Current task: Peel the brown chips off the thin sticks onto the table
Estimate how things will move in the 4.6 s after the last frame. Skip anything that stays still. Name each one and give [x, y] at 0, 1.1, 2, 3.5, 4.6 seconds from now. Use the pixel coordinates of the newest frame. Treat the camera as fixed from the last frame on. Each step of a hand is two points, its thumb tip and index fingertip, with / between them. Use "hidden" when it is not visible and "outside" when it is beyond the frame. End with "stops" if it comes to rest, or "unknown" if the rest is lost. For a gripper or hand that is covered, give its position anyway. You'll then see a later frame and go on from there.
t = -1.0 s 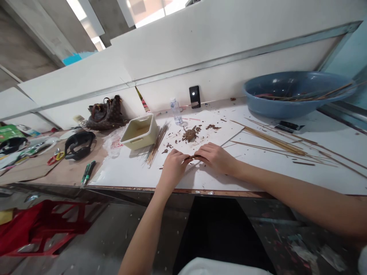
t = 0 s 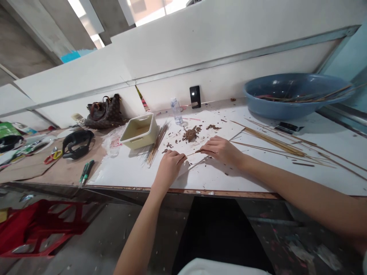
thin stick with brown coating: [194, 154] [192, 155] [199, 159] [201, 154] [200, 152]
left hand: [185, 158]/[187, 159] [174, 161]/[186, 149] [202, 166]/[199, 153] [205, 164]/[198, 150] [202, 159]/[195, 147]
right hand: [202, 153]/[199, 154] [198, 154]/[197, 153] [199, 169]/[195, 154] [199, 164]/[196, 150] [200, 162]/[196, 146]

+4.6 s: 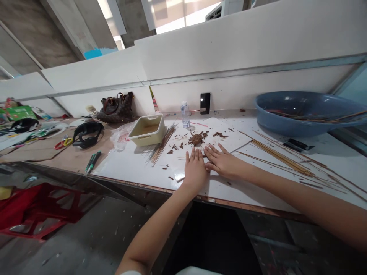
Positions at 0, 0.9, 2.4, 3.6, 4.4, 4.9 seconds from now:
left hand: [206, 164]/[200, 151] [209, 167]/[205, 154] [207, 171]/[200, 159] [210, 171]/[206, 154] [200, 161]/[202, 154] [204, 153]/[205, 153]
right hand: [204, 167]/[201, 151] [202, 172]/[202, 156] [208, 179]/[207, 161] [200, 174]/[202, 156] [210, 162]/[208, 162] [214, 153]/[211, 152]

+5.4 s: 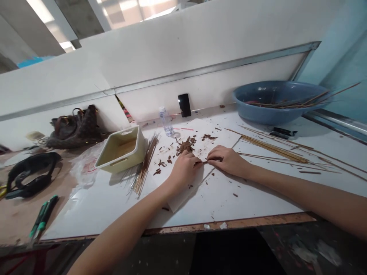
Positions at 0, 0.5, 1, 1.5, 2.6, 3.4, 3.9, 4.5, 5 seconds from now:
left hand: [203, 163]/[203, 164] [202, 162]/[203, 165] [202, 163]/[203, 161] [203, 168]/[206, 165] [178, 156]/[185, 151] [197, 163]/[196, 163] [198, 162]/[199, 164] [200, 163]/[200, 165] [201, 164]/[202, 163]
right hand: [208, 161]/[206, 164] [207, 160]/[207, 163] [209, 162]/[204, 160] [210, 168]/[202, 164] [220, 156]/[221, 160] [221, 154]/[220, 156] [217, 161]/[214, 159] stops

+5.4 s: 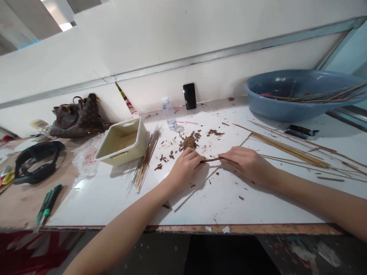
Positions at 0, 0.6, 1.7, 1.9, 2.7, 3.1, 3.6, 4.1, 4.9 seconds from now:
left hand: [206, 164]/[207, 162] [207, 163]/[208, 162] [207, 163]/[209, 164] [208, 163]/[208, 164] [211, 165]/[212, 166] [212, 165]/[212, 166] [213, 167]/[213, 165] [214, 167]/[214, 165] [213, 167]/[212, 169]
right hand: [225, 163]/[217, 160] [222, 164]/[216, 159] [222, 166]/[216, 163] [223, 166]/[216, 163] [218, 168]/[213, 165] [219, 168]/[213, 163] [219, 169]/[213, 166] stops

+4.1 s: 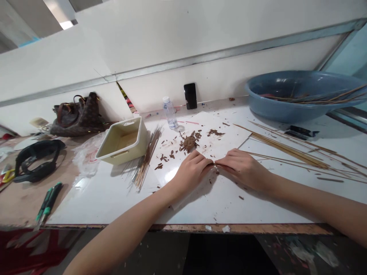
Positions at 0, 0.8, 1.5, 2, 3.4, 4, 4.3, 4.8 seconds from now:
left hand: [214, 167]/[215, 165] [214, 167]/[213, 169] [214, 166]/[212, 170] [215, 166]/[212, 169] [208, 161]/[208, 158] [214, 167]/[213, 167] stops

